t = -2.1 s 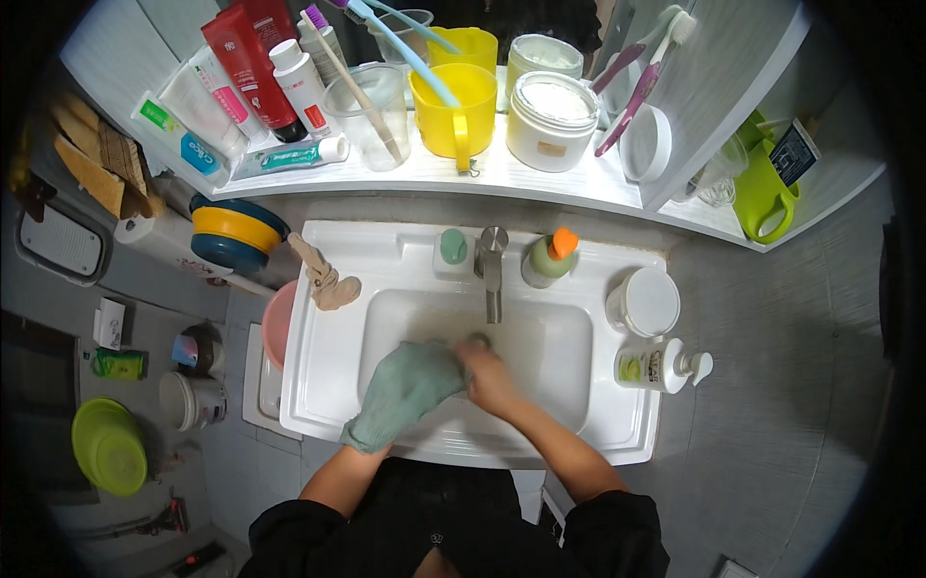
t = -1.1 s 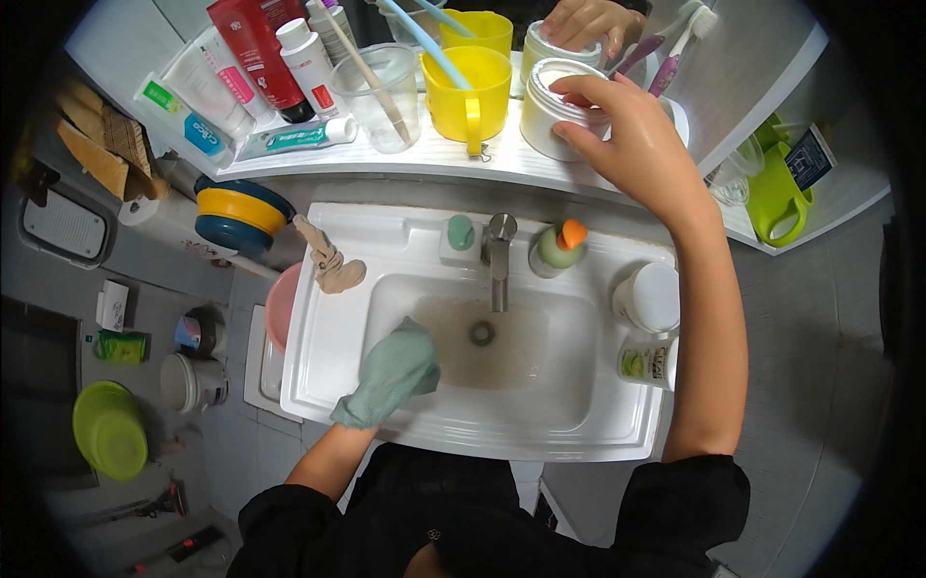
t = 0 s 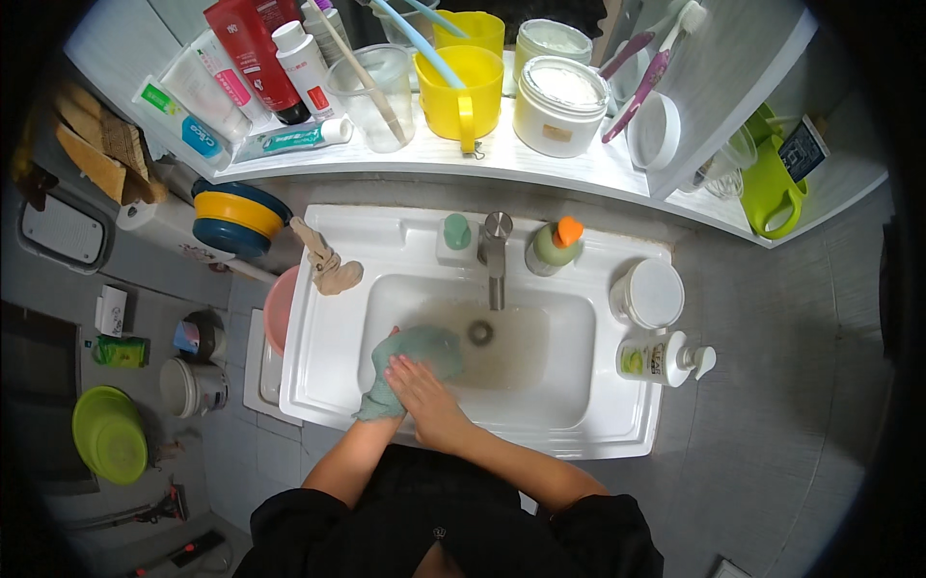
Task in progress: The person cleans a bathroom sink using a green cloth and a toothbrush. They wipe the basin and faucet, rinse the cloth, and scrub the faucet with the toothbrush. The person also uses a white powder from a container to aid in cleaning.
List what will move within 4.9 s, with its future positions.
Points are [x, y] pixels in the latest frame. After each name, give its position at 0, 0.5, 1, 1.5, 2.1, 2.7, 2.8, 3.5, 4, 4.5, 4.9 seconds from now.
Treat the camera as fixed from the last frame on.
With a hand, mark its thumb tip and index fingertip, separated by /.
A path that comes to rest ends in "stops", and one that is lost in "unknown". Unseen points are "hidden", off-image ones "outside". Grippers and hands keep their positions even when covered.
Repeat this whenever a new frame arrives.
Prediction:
green cloth: [414, 358] [410, 362] [417, 370] [419, 355] [419, 351] [416, 354] [418, 350] [447, 364] [470, 355] [452, 357] [472, 352]
left hand: [398, 332]/[421, 333] [396, 337]/[416, 338] [429, 353]/[438, 352] [462, 339]/[461, 332] [459, 334]/[458, 327] [456, 339]/[461, 325] [454, 344]/[457, 329] [444, 378]/[448, 366] [439, 364]/[435, 341] [457, 338]/[471, 343] [444, 358]/[431, 340]
right hand: [423, 402]/[395, 364] [402, 388]/[407, 375] [365, 412]/[360, 403] [572, 127]/[560, 95] [526, 242]/[507, 223] [455, 385]/[427, 350] [441, 400]/[412, 365] [505, 340]/[510, 347] [510, 363]/[519, 334] [433, 370]/[441, 361] [505, 362]/[512, 339]

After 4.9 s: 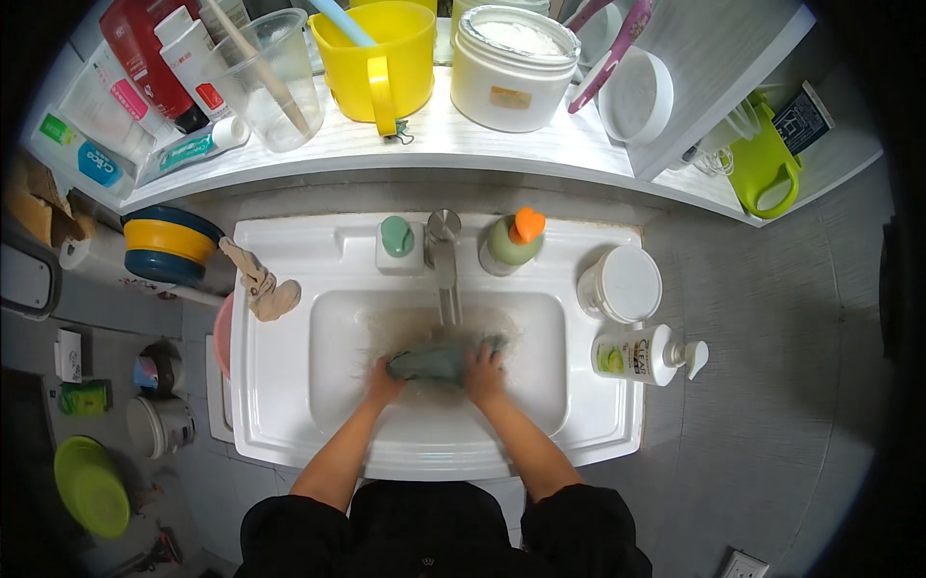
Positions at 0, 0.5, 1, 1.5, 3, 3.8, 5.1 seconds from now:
green cloth: [434, 363] [411, 375] [443, 353] [405, 373] [337, 373] [439, 355] hidden
left hand: [405, 372]/[389, 354] [409, 352]/[425, 358] [412, 365]/[401, 358] [402, 349]/[420, 356] [310, 395]/[313, 390] [416, 375]/[406, 349] [401, 357]/[414, 357]
right hand: [471, 371]/[476, 345] [387, 400]/[391, 393] [469, 364]/[475, 340] [401, 394]/[400, 381] [333, 400]/[331, 382] [468, 377]/[473, 347] [394, 387]/[395, 375]

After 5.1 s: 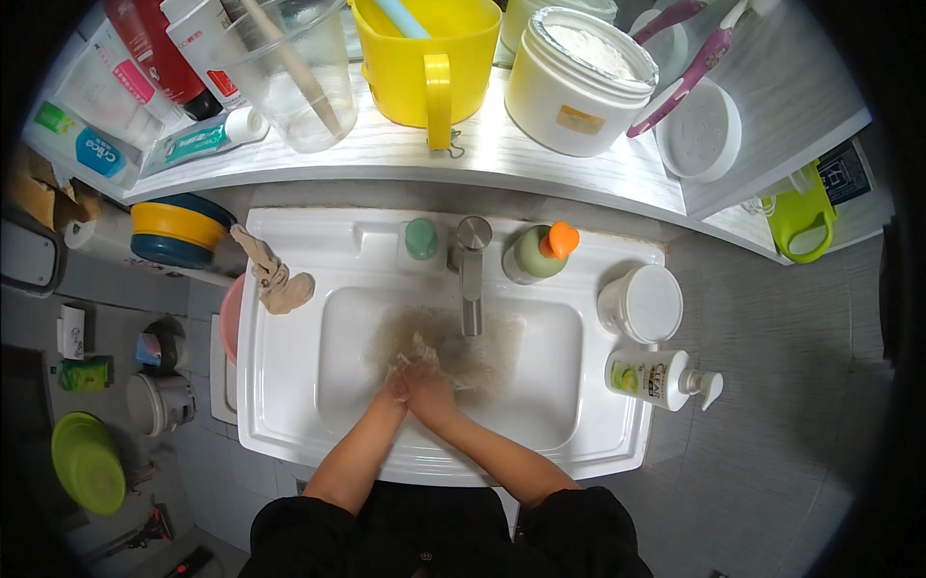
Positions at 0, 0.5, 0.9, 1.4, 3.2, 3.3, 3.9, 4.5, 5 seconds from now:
green cloth: hidden [445, 356] [435, 380] [451, 387] [361, 429] [361, 432] [364, 435] [415, 398] [475, 302]
left hand: [410, 355]/[424, 356] [399, 368]/[383, 351] [447, 389]/[444, 356] [439, 369]/[440, 354] [351, 411]/[348, 406] [350, 414]/[347, 409] [348, 406]/[349, 402] [380, 394]/[398, 389] [368, 400]/[377, 396]
right hand: [402, 387]/[404, 375] [468, 377]/[474, 350] [447, 386]/[432, 359] [434, 391]/[430, 383] [464, 375]/[465, 356] [462, 372]/[462, 355] [467, 382]/[462, 380] [419, 401]/[416, 365] [469, 308]/[473, 275]

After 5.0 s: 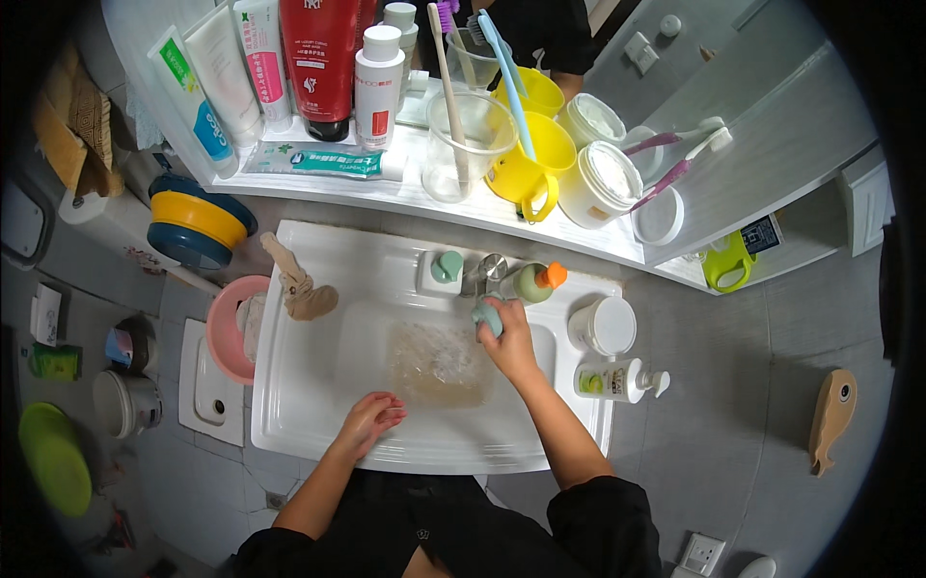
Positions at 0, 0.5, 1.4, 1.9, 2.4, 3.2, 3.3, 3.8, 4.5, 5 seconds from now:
green cloth: [488, 318] [507, 293] [485, 316] [489, 322] [479, 353] [428, 379] [413, 387] [352, 405] [360, 435] [456, 354]
metal drain stopper: hidden hidden hidden hidden hidden [440, 354] [440, 354] [440, 354] [458, 362] [460, 355]
left hand: [386, 399]/[392, 397] [358, 405]/[364, 403] [348, 403]/[352, 401] [346, 410]/[351, 408] [360, 406]/[365, 406] [414, 390]/[409, 371] [418, 391]/[410, 367] [359, 404]/[346, 384] [356, 425]/[357, 418] [477, 322]/[475, 314]
right hand: [482, 322]/[487, 297] [500, 302]/[512, 280] [482, 295]/[499, 290] [486, 293]/[493, 293] [493, 321]/[469, 329] [439, 381]/[436, 373] [433, 394]/[427, 383] [457, 375]/[459, 365] [458, 373]/[467, 359] [463, 361]/[474, 344]

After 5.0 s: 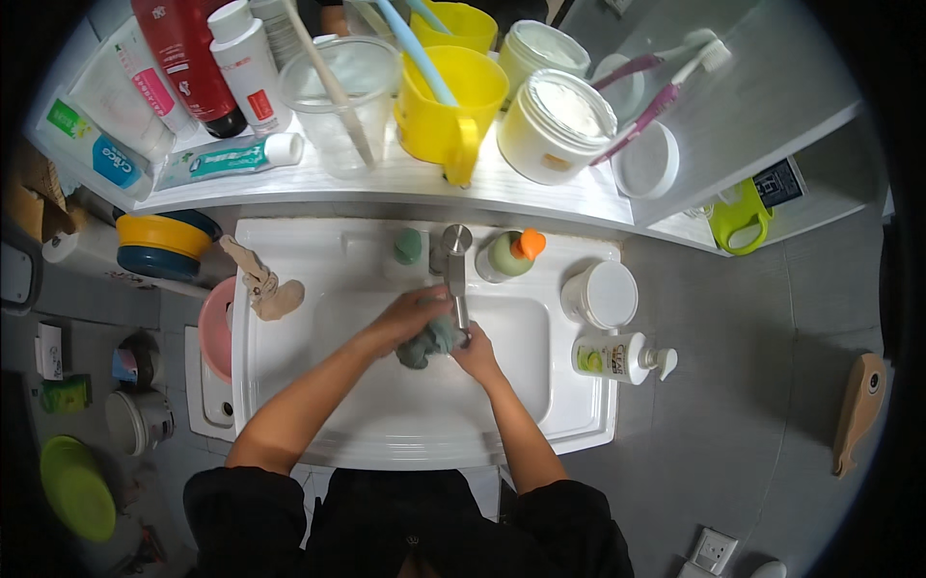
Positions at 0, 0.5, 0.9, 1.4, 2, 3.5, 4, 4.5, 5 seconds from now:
green cloth: [428, 342] [416, 335] [349, 381] [350, 420] [375, 423] [485, 318] [495, 319] [512, 321] [483, 386]
left hand: [446, 306]/[448, 296] [430, 297]/[435, 293] [351, 343]/[355, 343] [355, 388]/[361, 394] [386, 396]/[389, 396] [421, 401]/[421, 391] [397, 418]/[404, 416] [371, 429]/[374, 425] [299, 393]/[301, 377]
right hand: [448, 345]/[459, 325] [433, 333]/[443, 319] [443, 329]/[445, 321] [425, 355]/[429, 344] [443, 325]/[448, 318] [470, 345]/[467, 334] [506, 325]/[508, 319] [505, 334]/[502, 324] [490, 393]/[482, 378]

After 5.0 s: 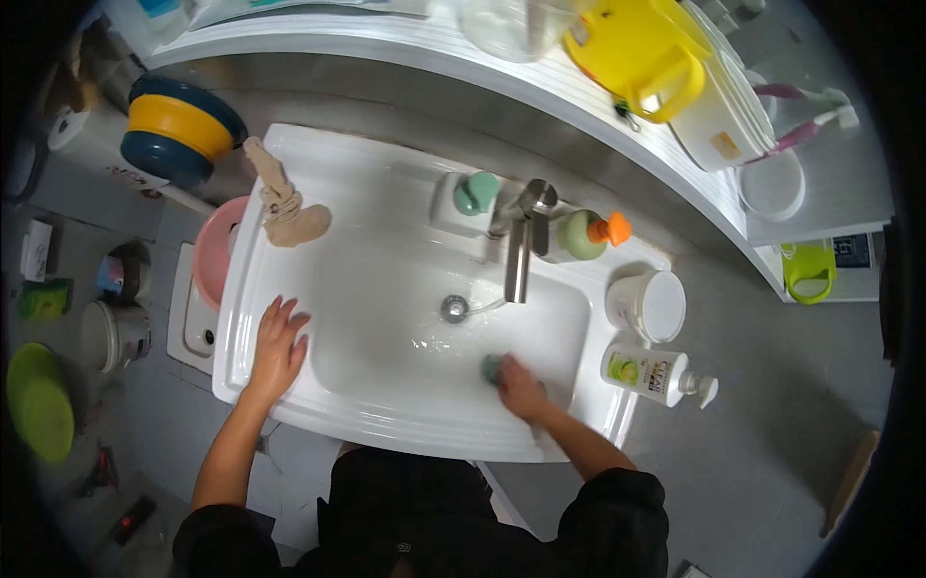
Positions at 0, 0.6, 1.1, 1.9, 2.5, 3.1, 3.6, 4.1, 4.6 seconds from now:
green cloth: [496, 370] [432, 305] [344, 319] [270, 373] [499, 429] [564, 405] [461, 372] [447, 349] [457, 329]
left hand: [296, 339]/[302, 321] [305, 336]/[311, 314] [306, 332]/[312, 313] [289, 390]/[295, 386] [307, 390]/[315, 389] [335, 396]/[345, 397] [441, 393]/[433, 356] [400, 327]/[405, 321] [443, 323]/[442, 307]
right hand: [502, 379]/[497, 362] [431, 298]/[442, 284] [355, 336]/[344, 321] [282, 397]/[267, 383] [508, 449]/[496, 438] [559, 421]/[575, 401] [479, 380]/[473, 369] [497, 338]/[486, 332] [479, 325]/[476, 323]

